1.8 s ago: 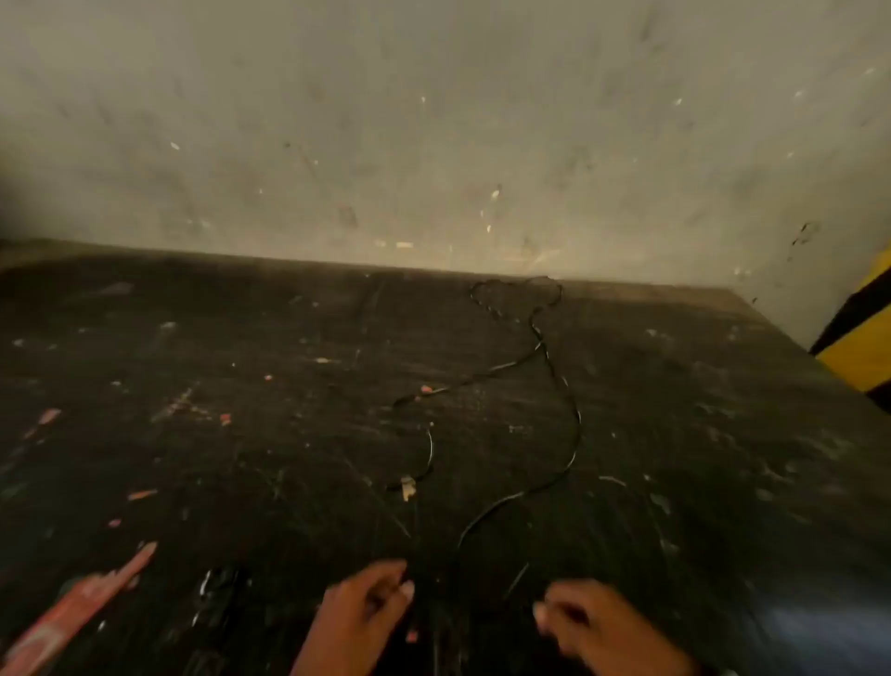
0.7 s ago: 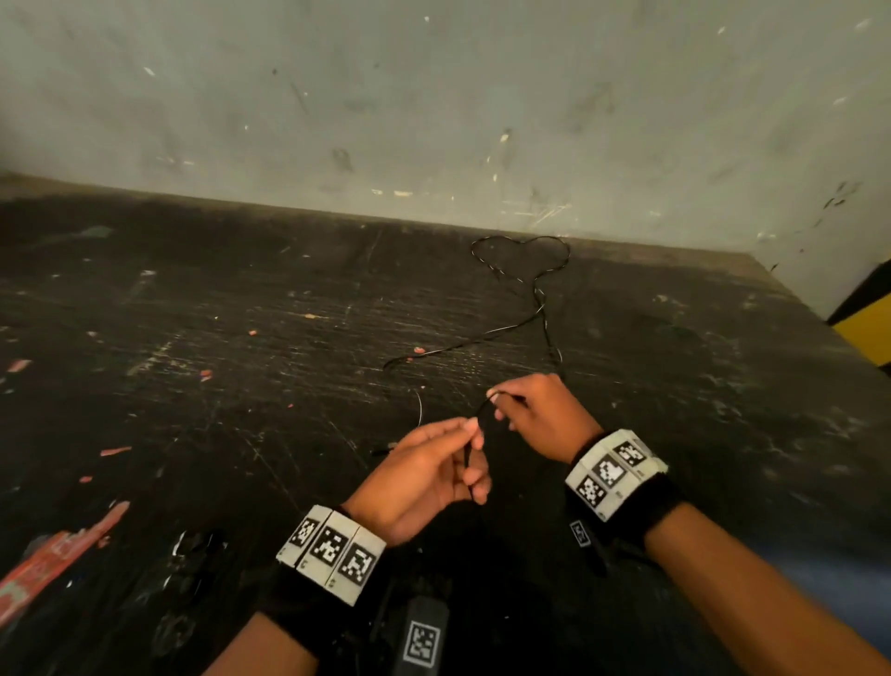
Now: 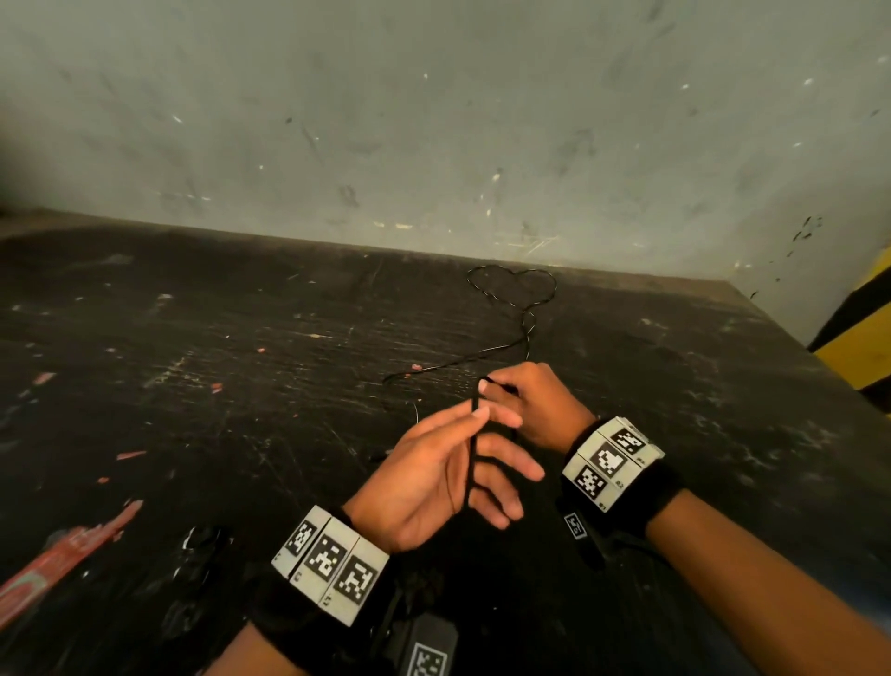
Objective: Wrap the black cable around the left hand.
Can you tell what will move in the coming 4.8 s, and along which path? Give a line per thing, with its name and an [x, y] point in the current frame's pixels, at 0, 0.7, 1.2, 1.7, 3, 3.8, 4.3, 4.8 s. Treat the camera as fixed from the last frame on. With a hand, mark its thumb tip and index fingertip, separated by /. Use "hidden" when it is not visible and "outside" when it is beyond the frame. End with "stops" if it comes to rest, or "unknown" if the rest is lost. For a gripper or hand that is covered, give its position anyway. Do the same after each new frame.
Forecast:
black cable: [487, 376] [445, 415] [477, 401] [441, 410] [423, 377] [434, 398] [404, 335] [402, 355]
left hand: [485, 407]/[522, 419] [447, 372]/[468, 338] [491, 406]/[524, 407] [462, 352]/[495, 319] [429, 303]/[453, 266] [445, 357]/[476, 332] [401, 258]/[437, 231] [428, 297]/[434, 253]
right hand: [475, 381]/[493, 414] [445, 496]/[443, 494] [491, 417]/[504, 416] [494, 359]/[509, 380] [449, 384]/[444, 412] [466, 324]/[469, 328] [420, 426]/[412, 429] [434, 428]/[457, 451]

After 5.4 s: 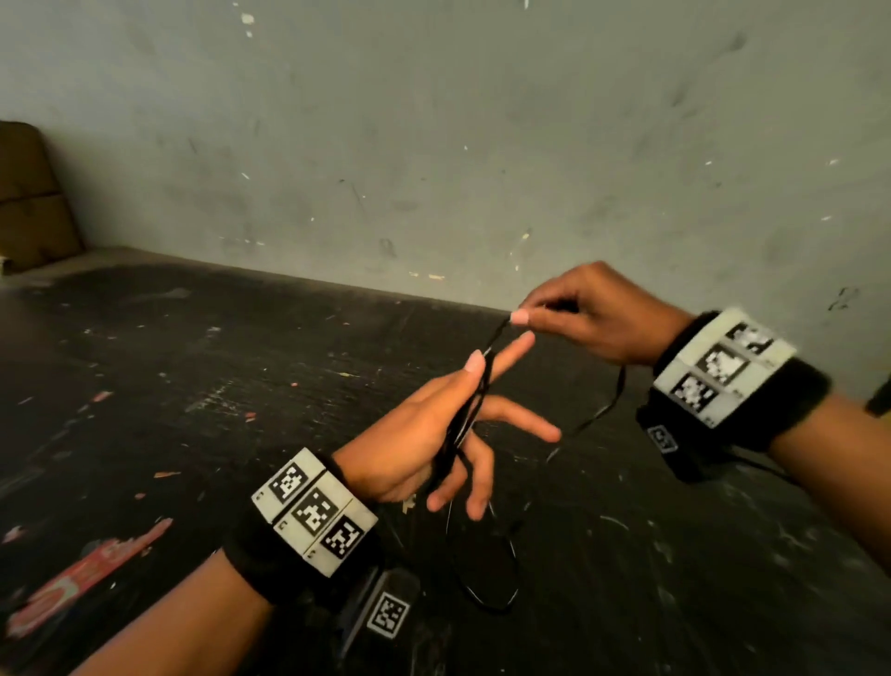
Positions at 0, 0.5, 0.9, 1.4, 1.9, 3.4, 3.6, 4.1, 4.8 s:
black cable: [465, 415] [436, 361] [447, 417] [437, 363] [438, 375] [433, 389] [443, 377] [458, 422] [428, 318]
left hand: [481, 355]/[531, 332] [435, 279]/[455, 262] [461, 366]/[499, 372] [405, 285]/[489, 285] [436, 294]/[447, 291] [453, 328]/[481, 333] [477, 383]/[456, 311] [489, 365]/[509, 333] [394, 237]/[444, 238]
right hand: [511, 320]/[512, 329] [442, 443]/[453, 451] [464, 400]/[473, 415] [489, 363]/[496, 395] [441, 452]/[455, 472] [491, 391]/[495, 404] [498, 343]/[502, 353] [502, 314]/[510, 314] [429, 423]/[429, 424]

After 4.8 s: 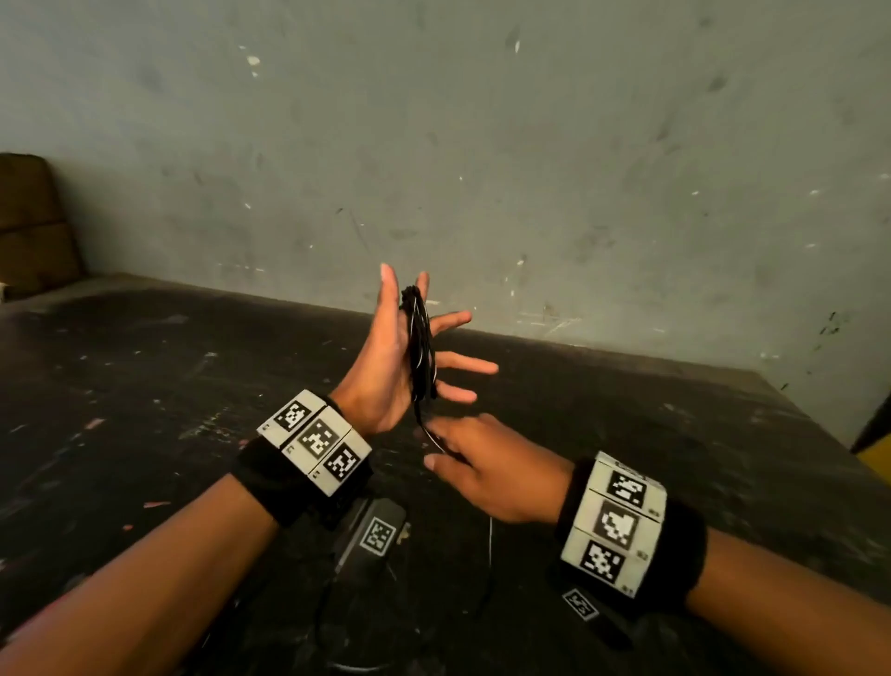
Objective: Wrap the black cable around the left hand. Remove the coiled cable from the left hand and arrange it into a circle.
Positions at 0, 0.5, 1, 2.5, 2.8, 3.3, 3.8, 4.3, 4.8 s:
black cable: [419, 348] [418, 384] [437, 391] [417, 326] [401, 327] [434, 381] [418, 424] [246, 545] [117, 579]
left hand: [386, 271]/[436, 270] [432, 322]/[450, 301] [415, 311]/[513, 317] [356, 240]/[468, 236] [374, 250]/[424, 237] [472, 361]/[464, 313] [413, 365]/[432, 451] [242, 453]/[263, 506] [110, 507]/[127, 522]
right hand: [420, 453]/[421, 454] [471, 390]/[470, 402] [488, 304]/[504, 323] [454, 356]/[437, 378] [398, 427]/[412, 450] [441, 417]/[442, 428] [406, 453]/[407, 402] [228, 535]/[236, 512] [101, 539]/[108, 535]

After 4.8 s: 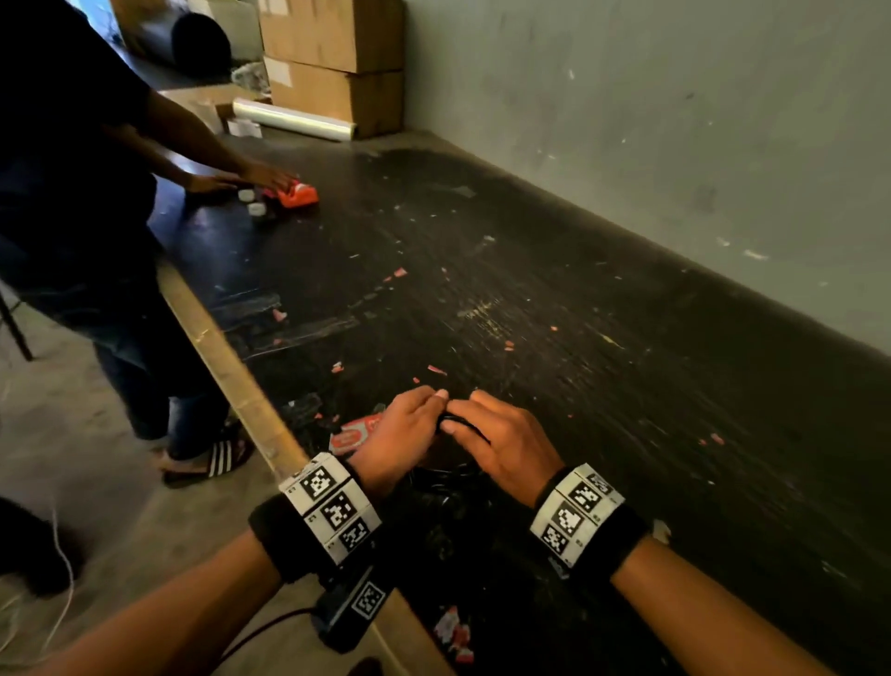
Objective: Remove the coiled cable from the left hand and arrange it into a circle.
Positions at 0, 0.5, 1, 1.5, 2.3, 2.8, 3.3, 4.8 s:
black cable: [443, 460] [404, 472] [420, 481] [456, 453] [562, 493] [648, 572] [711, 625] [645, 637]
black tie strap: hidden [469, 478] [442, 442] [481, 411] [625, 502] [664, 525] [720, 527] [676, 571]
left hand: [447, 389]/[457, 410] [410, 427]/[404, 438] [442, 438]/[430, 443] [467, 428]/[442, 449] [563, 416]/[575, 428] [645, 471]/[649, 460] [742, 527]/[746, 568] [657, 587]/[660, 561]
right hand: [445, 423]/[441, 413] [467, 480]/[460, 466] [447, 447]/[441, 442] [487, 414]/[482, 416] [593, 522]/[595, 514] [673, 561]/[651, 557] [744, 597]/[709, 578] [685, 576]/[686, 557]

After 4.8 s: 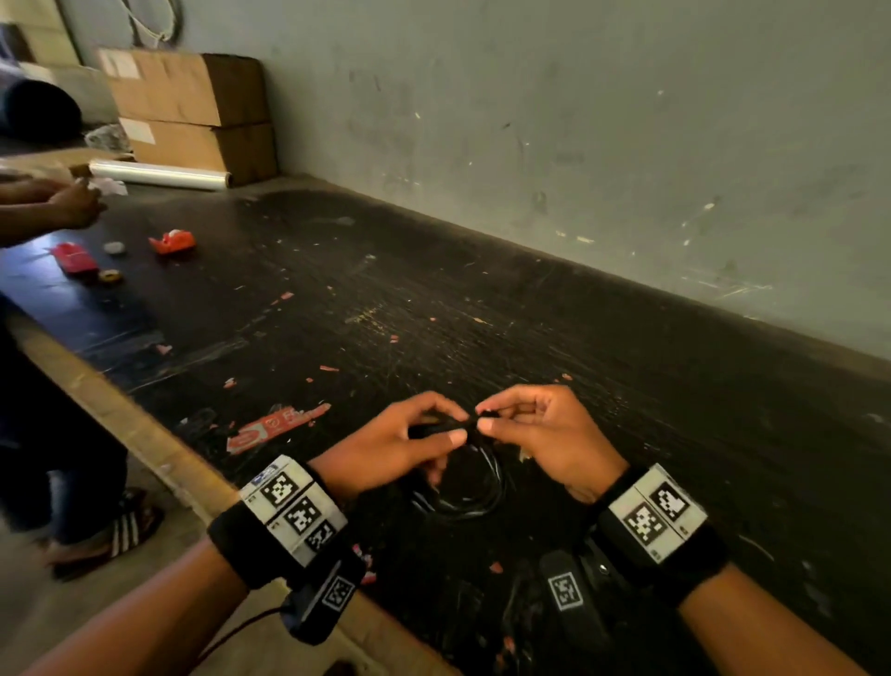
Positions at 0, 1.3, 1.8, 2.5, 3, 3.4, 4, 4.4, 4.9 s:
black cable: [459, 474] [274, 427] [311, 398] [307, 379] [302, 384] [302, 387] [317, 395] [331, 399] [379, 432]
black tie strap: hidden hidden [336, 391] [345, 349] [324, 358] [315, 368] [330, 374] [351, 360] [402, 393]
left hand: [461, 437]/[468, 425] [271, 389]/[277, 401] [332, 376]/[324, 401] [317, 341]/[319, 356] [317, 335]/[322, 344] [313, 340]/[316, 355] [329, 349]/[342, 370] [350, 364]/[355, 377] [396, 392]/[382, 410]
right hand: [478, 425]/[474, 409] [349, 459]/[353, 461] [333, 397]/[332, 397] [327, 369]/[330, 356] [312, 371]/[310, 362] [316, 378]/[312, 373] [332, 386]/[322, 377] [335, 373]/[341, 372] [399, 400]/[407, 395]

